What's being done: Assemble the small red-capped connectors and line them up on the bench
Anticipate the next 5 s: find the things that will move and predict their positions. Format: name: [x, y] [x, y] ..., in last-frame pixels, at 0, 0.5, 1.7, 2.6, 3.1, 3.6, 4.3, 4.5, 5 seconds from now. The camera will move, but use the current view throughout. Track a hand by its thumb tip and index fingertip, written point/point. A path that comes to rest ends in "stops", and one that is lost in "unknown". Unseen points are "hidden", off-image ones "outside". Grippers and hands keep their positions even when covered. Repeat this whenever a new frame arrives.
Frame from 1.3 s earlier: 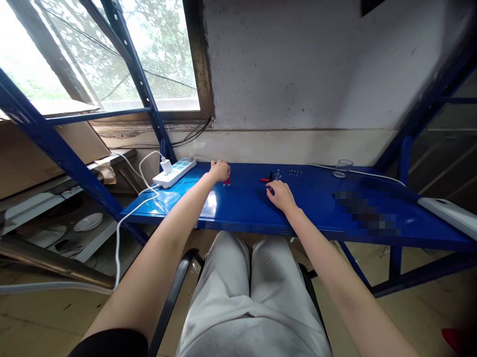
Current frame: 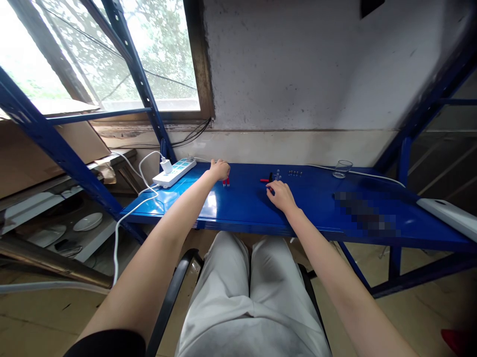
black-capped connector: [271, 178] [271, 178] [271, 178] [271, 176] [270, 179] [255, 183] [255, 185] [255, 185] [260, 186]
left hand: [226, 177]/[227, 177] [228, 174]/[228, 171] [261, 180]/[263, 180] [268, 184]/[274, 179] [268, 181]/[270, 181] [253, 184]/[253, 184] [251, 185]/[251, 185] [250, 185]/[250, 184] [258, 188]/[259, 183]
right hand: [269, 189]/[265, 188] [284, 185]/[281, 185] [279, 191]/[276, 189] [275, 190]/[273, 186] [274, 190]/[273, 185] [273, 188]/[271, 190] [273, 183]/[272, 185] stops

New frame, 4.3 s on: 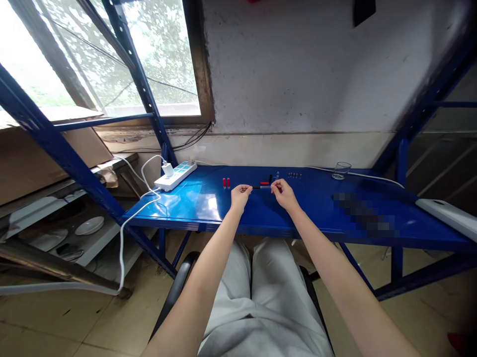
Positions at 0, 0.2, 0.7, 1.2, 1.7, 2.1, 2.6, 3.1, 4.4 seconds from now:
black-capped connector: [256, 187] [256, 187] [260, 188] [262, 189] [264, 190] [263, 188] [262, 187] [262, 187] [247, 180]
left hand: [251, 187]/[251, 187] [251, 187]/[251, 187] [259, 190]/[259, 186] [261, 193]/[260, 181] [260, 197]/[265, 184] [260, 194]/[263, 181] [255, 194]/[261, 184] [256, 194]/[261, 184] [245, 175]/[247, 175]
right hand: [273, 185]/[273, 187] [273, 185]/[273, 187] [271, 186]/[271, 187] [268, 190]/[268, 187] [269, 190]/[266, 186] [270, 191]/[265, 186] [269, 192]/[263, 187] stops

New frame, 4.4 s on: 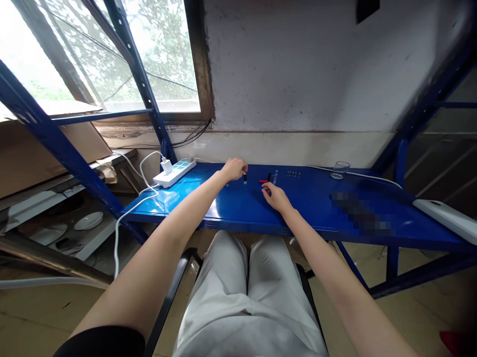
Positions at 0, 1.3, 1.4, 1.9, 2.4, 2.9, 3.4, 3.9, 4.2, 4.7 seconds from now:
black-capped connector: [245, 178] [232, 180] stops
left hand: [243, 173]/[246, 173] [230, 176]/[233, 177] [229, 176]/[233, 176] [232, 175]/[235, 170] [255, 190]/[258, 185] [259, 181]/[260, 178] [262, 181]/[260, 181] [260, 181]/[259, 182] [252, 186]/[251, 185] [254, 185]/[253, 183]
right hand: [263, 191]/[260, 187] [265, 191]/[261, 189] [265, 191]/[261, 189] [266, 190]/[263, 188] [285, 185]/[285, 181] [272, 189]/[272, 183] unknown

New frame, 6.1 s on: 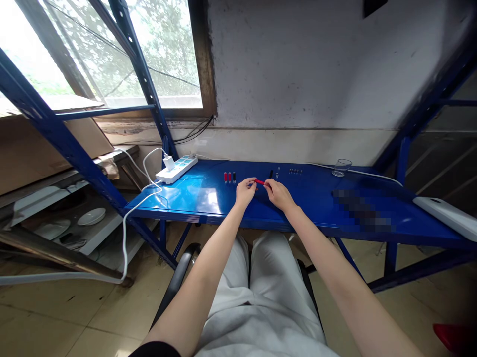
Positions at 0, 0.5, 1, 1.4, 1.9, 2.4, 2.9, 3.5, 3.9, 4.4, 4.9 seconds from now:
red-capped connector: [259, 182] [264, 186] [267, 184] [249, 175] [242, 177] stops
left hand: [256, 183]/[257, 179] [261, 185]/[261, 183] [265, 183]/[267, 182] [250, 171]/[250, 170] [240, 173]/[242, 174] [238, 174]/[240, 174] [239, 173]/[239, 174] [247, 166]/[251, 161] [263, 183]/[269, 180] [267, 183]/[268, 173] [268, 178]/[274, 167]
right hand: [266, 186]/[264, 187] [268, 187]/[265, 185] [269, 187]/[267, 184] [267, 187]/[264, 180] [268, 188]/[263, 183] [268, 188]/[263, 184] [268, 189]/[263, 184] [269, 188]/[264, 184] [278, 184]/[276, 181] [285, 178]/[285, 177] [275, 177]/[278, 176]

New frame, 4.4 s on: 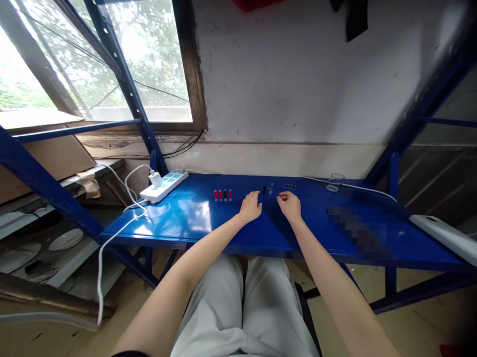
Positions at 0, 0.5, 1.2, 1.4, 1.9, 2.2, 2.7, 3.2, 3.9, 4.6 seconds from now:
black-capped connector: [264, 190] [266, 189] [261, 197] [257, 198] [253, 200] [254, 202] [256, 199] [259, 203] [253, 197] [236, 195]
left hand: [260, 203]/[261, 192] [262, 197]/[267, 185] [259, 199]/[259, 197] [258, 199]/[257, 198] [250, 199]/[251, 199] [254, 201]/[254, 200] [251, 201]/[251, 199] [257, 203]/[256, 202] [240, 196]/[242, 197] [222, 196]/[228, 199]
right hand: [279, 197]/[279, 196] [268, 194]/[272, 193] [269, 194]/[270, 195] [266, 196]/[267, 197] [265, 204]/[265, 205] [264, 204]/[264, 207] [267, 203]/[267, 205] [265, 203]/[264, 206] [250, 202]/[252, 203] [235, 201]/[239, 199]

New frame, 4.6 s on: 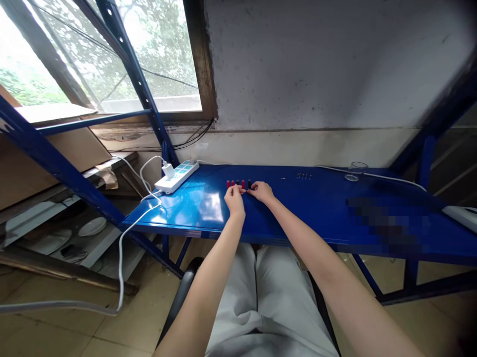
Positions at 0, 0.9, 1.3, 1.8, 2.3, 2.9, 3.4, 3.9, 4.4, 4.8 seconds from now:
black-capped connector: [250, 184] [250, 186] [250, 186] [250, 186] [250, 186] [250, 186] [251, 186] [264, 196] [269, 196] [270, 197]
left hand: [236, 186]/[242, 189] [260, 199]/[263, 204] [260, 199]/[264, 204] [260, 199]/[264, 204] [260, 199]/[263, 204] [233, 189]/[237, 190] [241, 186]/[240, 185] [260, 192]/[261, 191] [265, 195]/[265, 192] [264, 194]/[265, 193]
right hand: [248, 191]/[251, 190] [271, 203]/[270, 202] [271, 202]/[270, 202] [271, 202]/[270, 202] [271, 203]/[270, 203] [250, 193]/[254, 191] [254, 191]/[255, 192] [267, 197]/[267, 199] [275, 189]/[272, 198] [276, 189]/[272, 200]

